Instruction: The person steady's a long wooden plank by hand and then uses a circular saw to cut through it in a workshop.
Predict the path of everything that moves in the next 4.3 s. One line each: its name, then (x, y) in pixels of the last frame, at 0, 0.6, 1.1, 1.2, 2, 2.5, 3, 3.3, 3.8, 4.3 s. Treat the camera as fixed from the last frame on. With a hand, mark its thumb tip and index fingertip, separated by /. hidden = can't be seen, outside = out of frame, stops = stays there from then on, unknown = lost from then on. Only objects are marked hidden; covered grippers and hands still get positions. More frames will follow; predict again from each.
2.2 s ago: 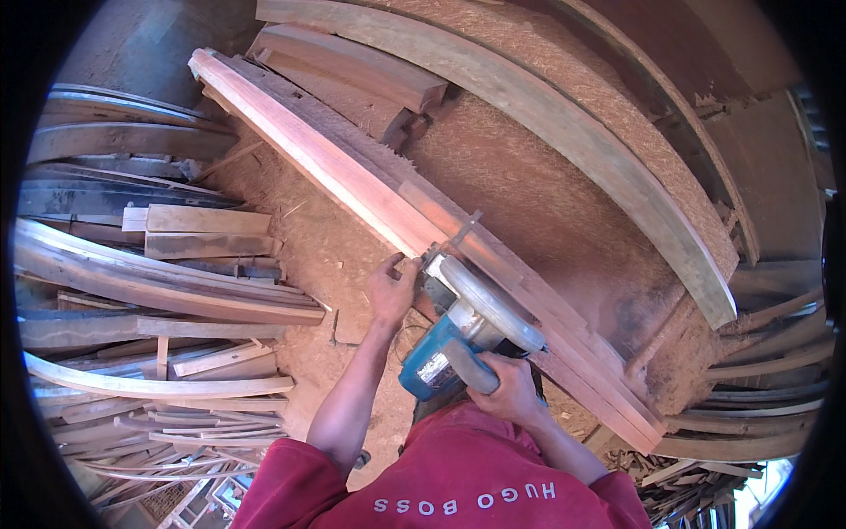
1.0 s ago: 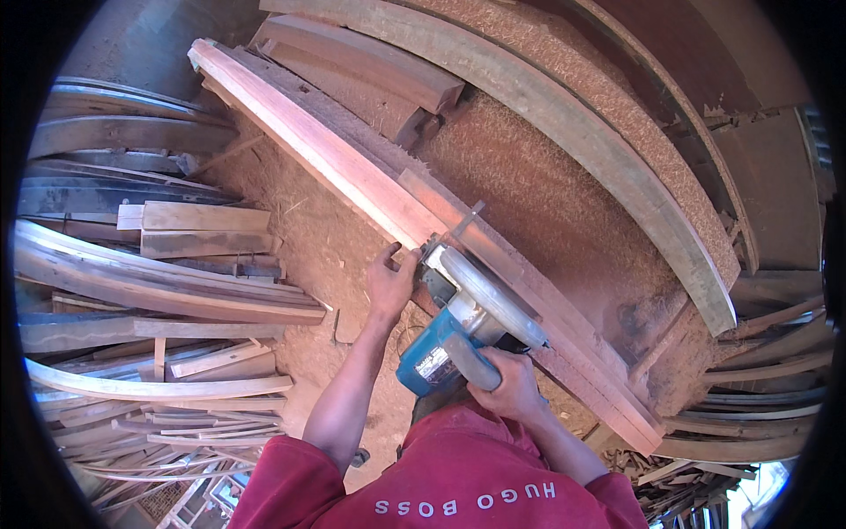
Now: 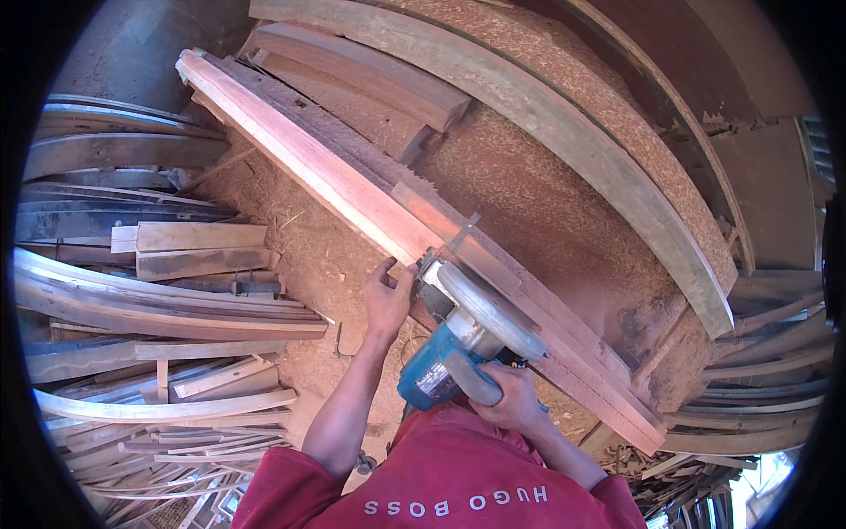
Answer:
blue and silver circular saw: (464, 328) (452, 320) (443, 313) (441, 311) (424, 299) (414, 291) (404, 281) (399, 275) (390, 269) (381, 264)
left hand: (413, 267)/(394, 261) (400, 258)/(383, 253) (391, 251)/(376, 247) (389, 251)/(372, 246) (375, 240)/(360, 238) (366, 232)/(352, 231) (358, 223)/(344, 223) (354, 219)/(341, 219) (348, 215)/(336, 214) (339, 211)/(330, 211)
right hand: (470, 399)/(474, 372) (457, 388)/(460, 363) (446, 381)/(449, 356) (443, 380)/(447, 355) (426, 369)/(429, 343) (416, 360)/(420, 335) (406, 350)/(409, 325) (399, 344)/(404, 316) (389, 338)/(394, 309) (378, 331)/(383, 303)

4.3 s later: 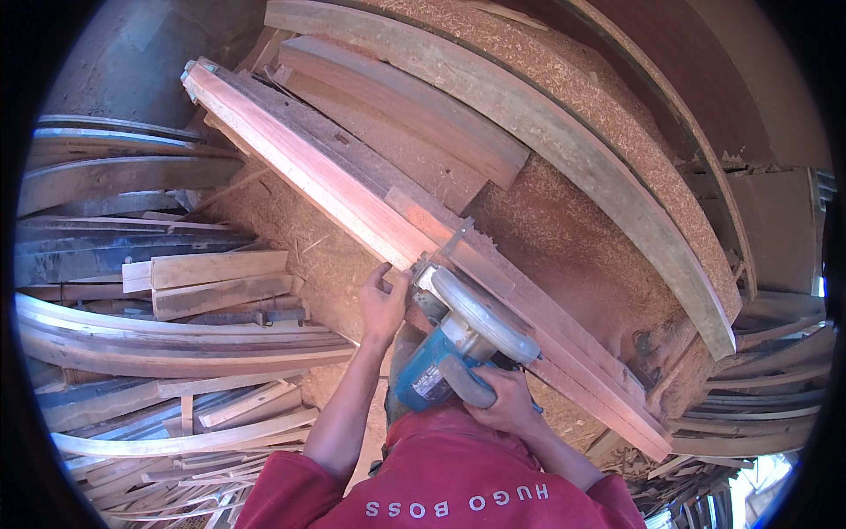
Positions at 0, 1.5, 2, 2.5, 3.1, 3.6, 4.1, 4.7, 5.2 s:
blue and silver circular saw: (459, 332) (431, 312) (422, 305) (413, 298) (403, 289) (395, 283) (387, 277) (376, 269) (368, 261)
left hand: (407, 273)/(388, 266) (380, 252)/(366, 249) (373, 246)/(360, 242) (365, 239)/(353, 237) (356, 231)/(345, 229) (350, 225)/(340, 225) (344, 221)/(334, 220) (334, 213)/(327, 215) (328, 207)/(320, 209)
right hand: (465, 398)/(469, 374) (434, 380)/(437, 355) (425, 372)/(428, 347) (415, 365)/(418, 340) (405, 356)/(408, 331) (395, 349)/(398, 323) (386, 342)/(390, 318) (375, 332)/(377, 309) (363, 325)/(366, 300)

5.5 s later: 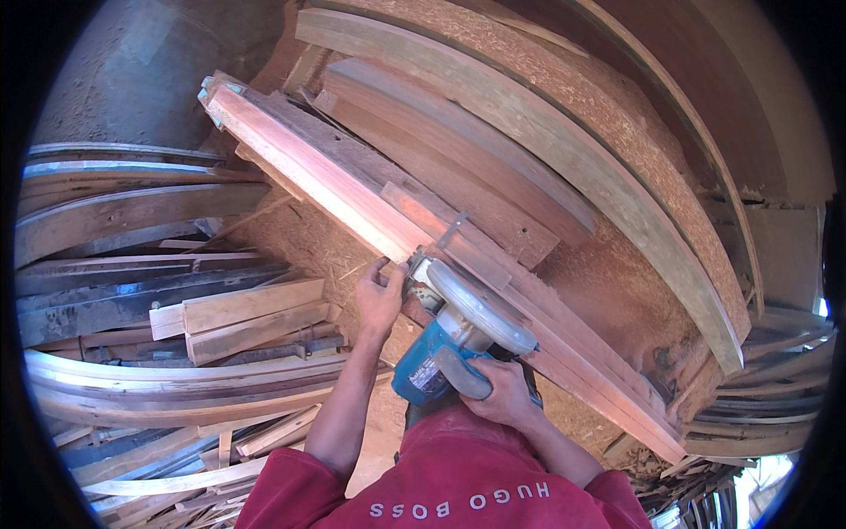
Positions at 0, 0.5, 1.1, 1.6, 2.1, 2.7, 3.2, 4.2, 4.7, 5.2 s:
blue and silver circular saw: (455, 324) (449, 318) (440, 312) (431, 307) (423, 299) (414, 290) (405, 289) (383, 271) (373, 262) (365, 255)
left hand: (403, 265)/(388, 261) (396, 260)/(381, 256) (389, 253)/(378, 250) (382, 247)/(369, 244) (374, 242)/(362, 239) (365, 234)/(354, 233) (357, 230)/(347, 228) (340, 216)/(330, 216) (332, 210)/(323, 210) (326, 202)/(319, 205)
right hand: (462, 390)/(464, 367) (456, 384)/(458, 360) (447, 377)/(450, 350) (438, 372)/(439, 347) (428, 366)/(430, 341) (415, 358)/(418, 331) (401, 357)/(406, 329) (379, 337)/(382, 311) (369, 327)/(372, 303) (360, 319)/(363, 293)

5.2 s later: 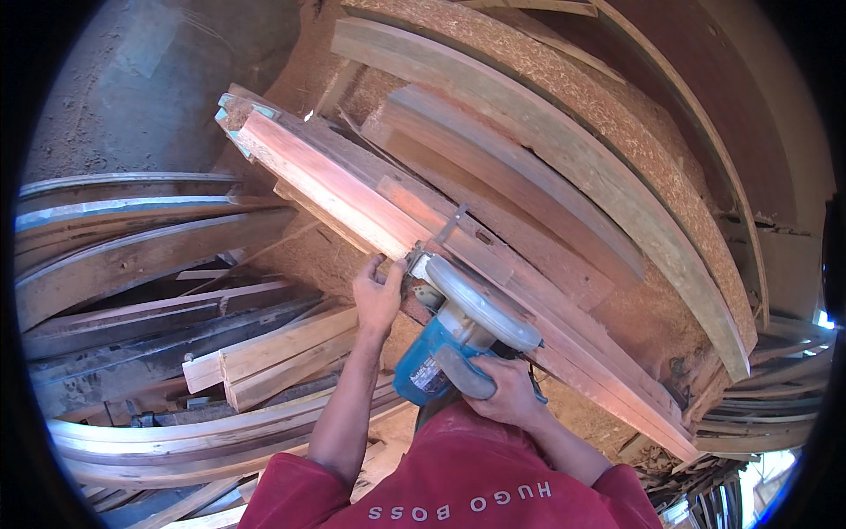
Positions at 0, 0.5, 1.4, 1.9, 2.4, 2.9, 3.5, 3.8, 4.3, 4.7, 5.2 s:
blue and silver circular saw: (456, 321) (447, 317) (430, 304) (419, 297) (409, 293) (398, 286) (386, 278) (381, 274) (372, 265) (363, 260) (354, 251)
left hand: (402, 260)/(384, 257) (393, 257)/(376, 252) (377, 246)/(362, 242) (367, 238)/(355, 236) (357, 234)/(345, 232) (349, 229)/(337, 227) (340, 222)/(329, 220) (335, 218)/(325, 217) (329, 212)/(319, 212) (321, 207)/(314, 208) (313, 199)/(306, 200)
right hand: (464, 389)/(467, 366) (456, 385)/(458, 361) (436, 377)/(439, 349) (426, 368)/(427, 342) (413, 362)/(415, 334) (400, 356)/(403, 332) (388, 348)/(390, 323) (381, 343)/(382, 318) (370, 338)/(373, 309) (360, 331)/(363, 300) (349, 323)/(353, 291)

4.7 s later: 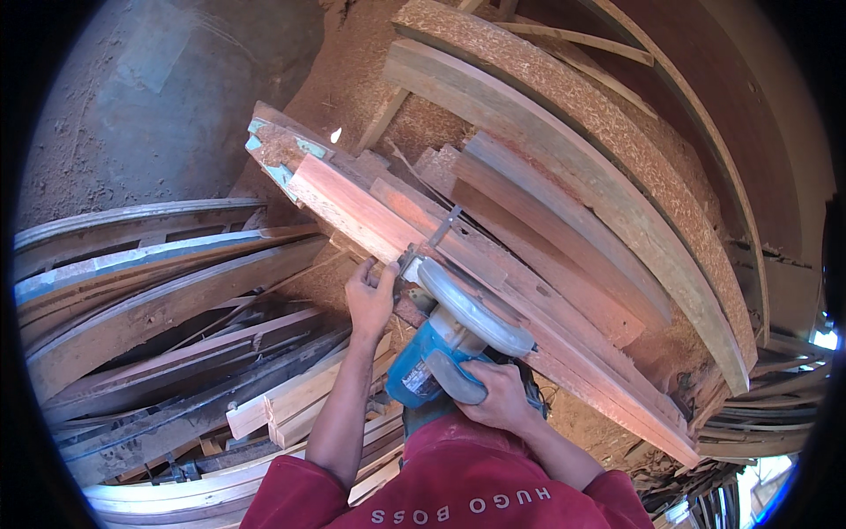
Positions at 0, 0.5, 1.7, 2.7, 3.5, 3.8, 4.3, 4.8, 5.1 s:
blue and silver circular saw: (447, 325) (437, 317) (420, 303) (398, 288) (383, 277) (379, 274) (368, 267) (358, 261) (355, 258)
left hand: (393, 265)/(376, 260) (384, 257)/(367, 251) (365, 242)/(353, 239) (348, 229)/(336, 227) (336, 220)/(325, 218) (332, 219)/(322, 218) (323, 212)/(312, 213) (316, 207)/(307, 208) (313, 205)/(304, 206)

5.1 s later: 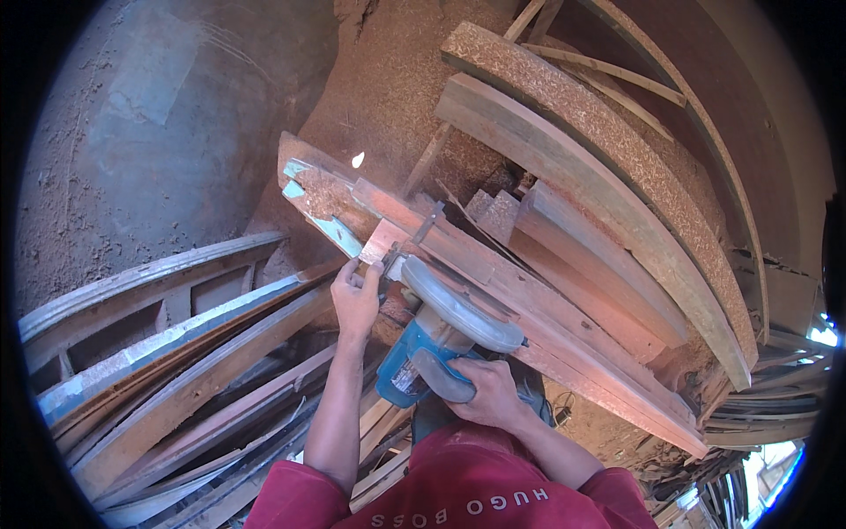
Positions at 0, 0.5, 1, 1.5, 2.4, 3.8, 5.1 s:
blue and silver circular saw: (436, 324) (427, 318) (419, 313) (410, 308) (394, 297) (218, 236) (692, 410)
left hand: (377, 265)/(360, 260) (367, 260)/(353, 254) (358, 255)/(348, 250) (351, 249)/(339, 244) (333, 238)/(326, 234) (105, 249)/(115, 224) (407, 267)/(401, 288)
right hand: (445, 394)/(446, 369) (435, 387)/(437, 366) (426, 383)/(427, 358) (417, 382)/(415, 352) (400, 373)/(395, 338) (269, 325)/(256, 282) (675, 465)/(683, 455)

